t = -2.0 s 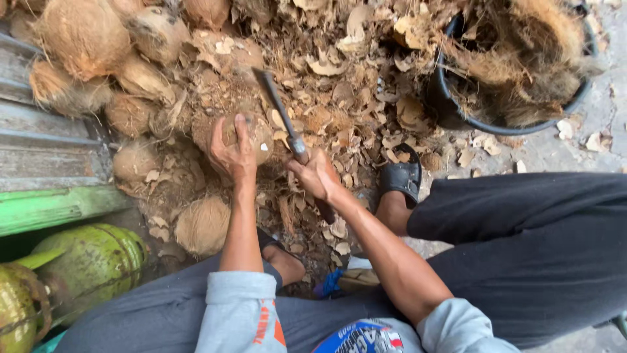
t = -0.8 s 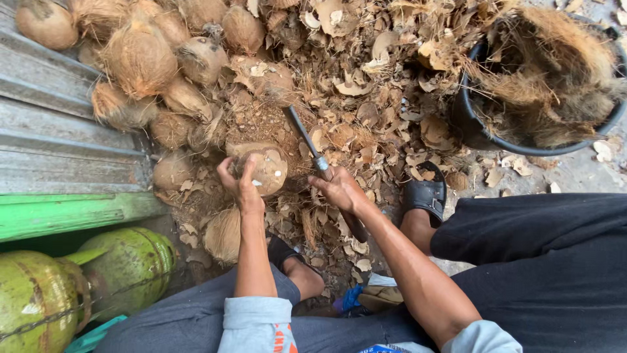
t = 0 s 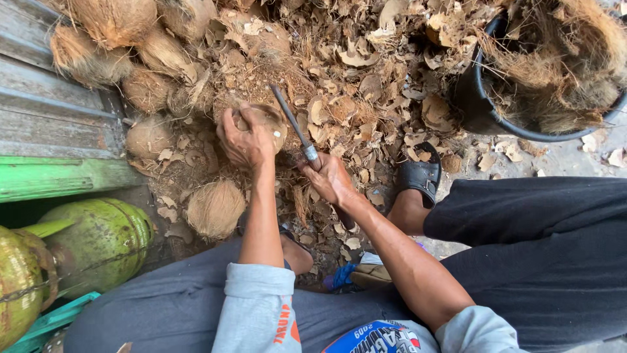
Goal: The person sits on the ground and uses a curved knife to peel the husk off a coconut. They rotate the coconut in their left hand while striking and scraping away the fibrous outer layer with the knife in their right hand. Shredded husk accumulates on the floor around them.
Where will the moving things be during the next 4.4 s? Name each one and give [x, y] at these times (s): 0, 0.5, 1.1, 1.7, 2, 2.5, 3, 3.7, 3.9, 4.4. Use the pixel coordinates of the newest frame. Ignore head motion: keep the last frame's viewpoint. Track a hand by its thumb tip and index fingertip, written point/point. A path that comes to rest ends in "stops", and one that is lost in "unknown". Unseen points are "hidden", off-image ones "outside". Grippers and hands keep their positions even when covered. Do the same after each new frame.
partly shelled coconut: [257, 131] [260, 130] [259, 124] [258, 125] [262, 129] [265, 126] [267, 129] [267, 125] [268, 118] [267, 136]
wooden-handled knife: [310, 152] [306, 149] [313, 139] [309, 144] [319, 142] [320, 133] [310, 143] [316, 139] [323, 117] [315, 150]
left hand: [244, 104]/[229, 107] [255, 108]/[241, 108] [254, 106]/[243, 105] [253, 106]/[240, 106] [252, 107]/[233, 99] [252, 100]/[252, 101] [253, 103]/[253, 103] [254, 103]/[255, 101] [257, 111]/[258, 112] [253, 112]/[256, 111]
right hand: [300, 166]/[314, 175] [305, 164]/[307, 170] [310, 160]/[311, 164] [306, 167]/[312, 170] [308, 157]/[324, 142] [306, 151]/[319, 161] [300, 156]/[308, 164] [305, 157]/[304, 161] [308, 151]/[310, 162] [309, 164]/[309, 165]

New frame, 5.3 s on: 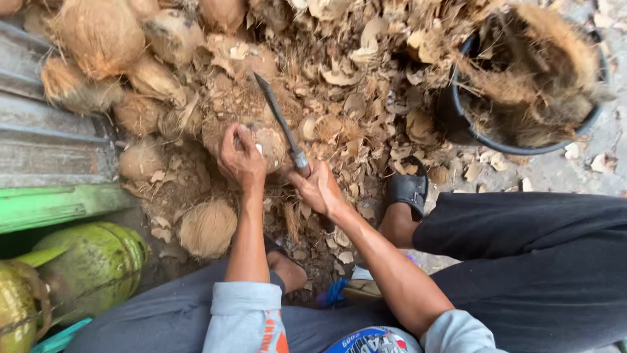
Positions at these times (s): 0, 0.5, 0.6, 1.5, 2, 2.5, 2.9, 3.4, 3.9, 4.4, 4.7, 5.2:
partly shelled coconut: [259, 148] [259, 138] [258, 145] [244, 141] [251, 139] [253, 136] [252, 138] [252, 143] [256, 143] [258, 139] [264, 137] [260, 134]
wooden-handled knife: [299, 159] [301, 149] [303, 148] [303, 151] [302, 162] [306, 149] [298, 162] [302, 160] [301, 164] [300, 151] [305, 146] [295, 156]
left hand: [244, 120]/[242, 119] [242, 122]/[240, 120] [244, 127]/[243, 124] [248, 132]/[224, 112] [244, 117]/[234, 112] [243, 121]/[235, 119] [248, 113]/[236, 108] [246, 119]/[236, 114] [258, 119]/[245, 110] [263, 124]/[250, 114] [264, 122]/[252, 112] [256, 116]/[235, 115]
right hand: [293, 168]/[294, 175] [291, 167]/[302, 165] [292, 161]/[304, 170] [292, 165]/[304, 171] [293, 171]/[294, 174] [298, 168]/[303, 173] [295, 176]/[299, 184] [291, 172]/[299, 175] [297, 176]/[302, 184] [293, 175]/[304, 177] [293, 171]/[305, 176] [289, 176]/[297, 176]

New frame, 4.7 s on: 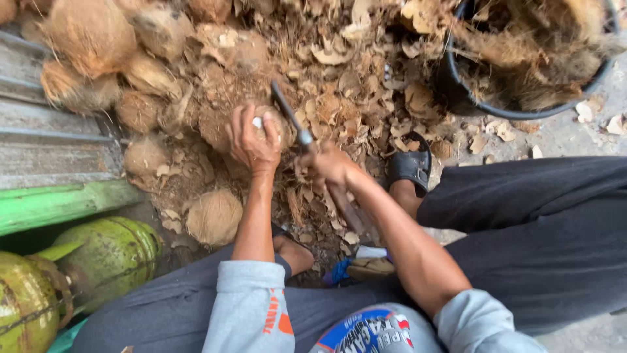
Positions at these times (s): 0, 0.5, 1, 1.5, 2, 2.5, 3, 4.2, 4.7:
partly shelled coconut: [263, 131] [259, 128] [250, 133] [253, 135] [251, 128] [254, 127] [253, 135] stops
wooden-handled knife: [305, 137] [296, 148] [298, 154] [307, 135] [296, 143] [301, 146] [307, 132] [295, 140] [296, 138]
left hand: [261, 116]/[248, 106] [252, 110]/[232, 111] [251, 104]/[245, 105] [240, 113]/[236, 110] [239, 113]/[233, 109] [241, 112]/[238, 108] [264, 123]/[217, 120] [236, 109]/[235, 110] [238, 109]/[232, 105]
right hand: [294, 163]/[306, 168] [291, 168]/[299, 167] [286, 159]/[298, 162] [291, 149]/[296, 154] [289, 152]/[294, 163] [293, 158]/[299, 163] [298, 151]/[306, 160] [289, 156]/[298, 164] [291, 150]/[298, 157]

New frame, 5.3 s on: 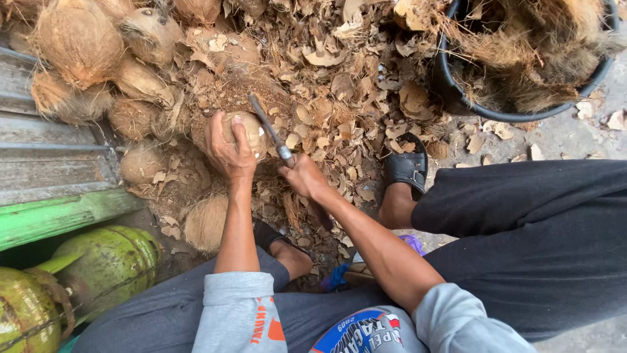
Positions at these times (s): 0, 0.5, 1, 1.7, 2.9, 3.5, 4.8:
partly shelled coconut: [242, 138] [246, 143] [246, 139] [244, 143] [248, 142] [253, 135] [252, 147]
wooden-handled knife: [284, 152] [290, 157] [298, 143] [302, 132] [298, 153] [297, 157] [295, 158]
left hand: [236, 123]/[226, 114] [238, 121]/[225, 114] [240, 125]/[227, 115] [238, 125]/[227, 121] [244, 127]/[233, 116] [230, 117]/[236, 117] [234, 120]/[241, 121]
right hand: [281, 164]/[288, 173] [278, 174]/[291, 184] [283, 158]/[291, 167] [294, 147]/[305, 150] [293, 168]/[302, 173] [299, 163]/[301, 168] [289, 165]/[294, 169]

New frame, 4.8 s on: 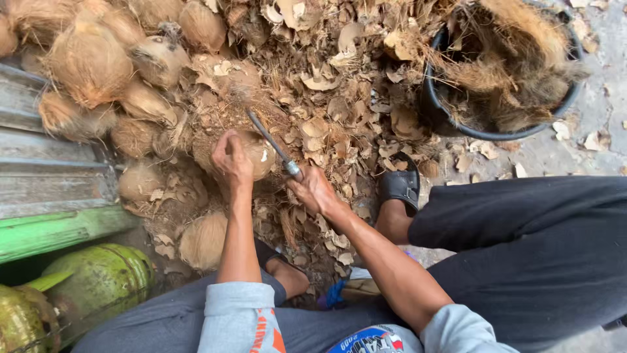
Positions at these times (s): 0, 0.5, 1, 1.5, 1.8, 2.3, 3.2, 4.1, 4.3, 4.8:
wooden-handled knife: [292, 168] [294, 161] [292, 163] [303, 173] [296, 155] [297, 167] [298, 171] [290, 167] [288, 167] [297, 160]
right hand: [286, 174]/[290, 179] [298, 185]/[299, 184] [287, 173]/[294, 182] [298, 174]/[301, 166] [294, 170]/[296, 173] [296, 171]/[298, 177] [296, 179]/[301, 183] [284, 176]/[292, 178] [291, 185]/[294, 185] [293, 177]/[296, 160]

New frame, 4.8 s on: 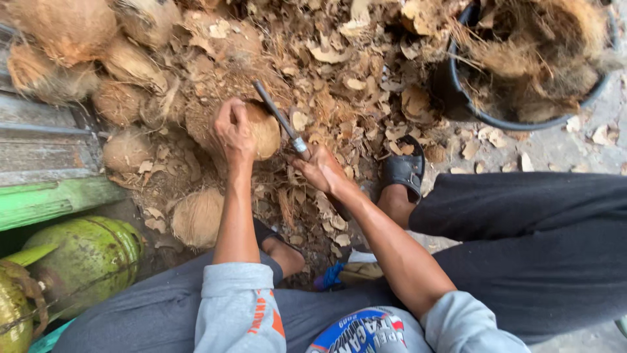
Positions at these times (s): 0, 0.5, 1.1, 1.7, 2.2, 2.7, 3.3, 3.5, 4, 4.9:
partly shelled coconut: [253, 131] [249, 145] [269, 117] [250, 142] [245, 140] [252, 147] [255, 143] [254, 140] [251, 139] [250, 124]
wooden-handled knife: [299, 144] [298, 159] [316, 134] [313, 130] [287, 156] [295, 157] [315, 140] [305, 156] [297, 154] [306, 139]
left hand: [238, 106]/[246, 108] [235, 107]/[243, 111] [299, 126]/[242, 102] [234, 120]/[231, 122] [227, 123]/[237, 139] [235, 124]/[228, 127] [243, 114]/[242, 119] [239, 113]/[242, 117] [247, 111]/[242, 116] [271, 135]/[235, 101]
right hand: [295, 162]/[298, 144] [291, 166]/[302, 172] [300, 150]/[311, 159] [300, 145]/[313, 152] [286, 169]/[287, 170] [289, 169]/[298, 168] [299, 150]/[311, 160] [290, 169]/[304, 176] [297, 170]/[304, 175] [293, 154]/[306, 158]

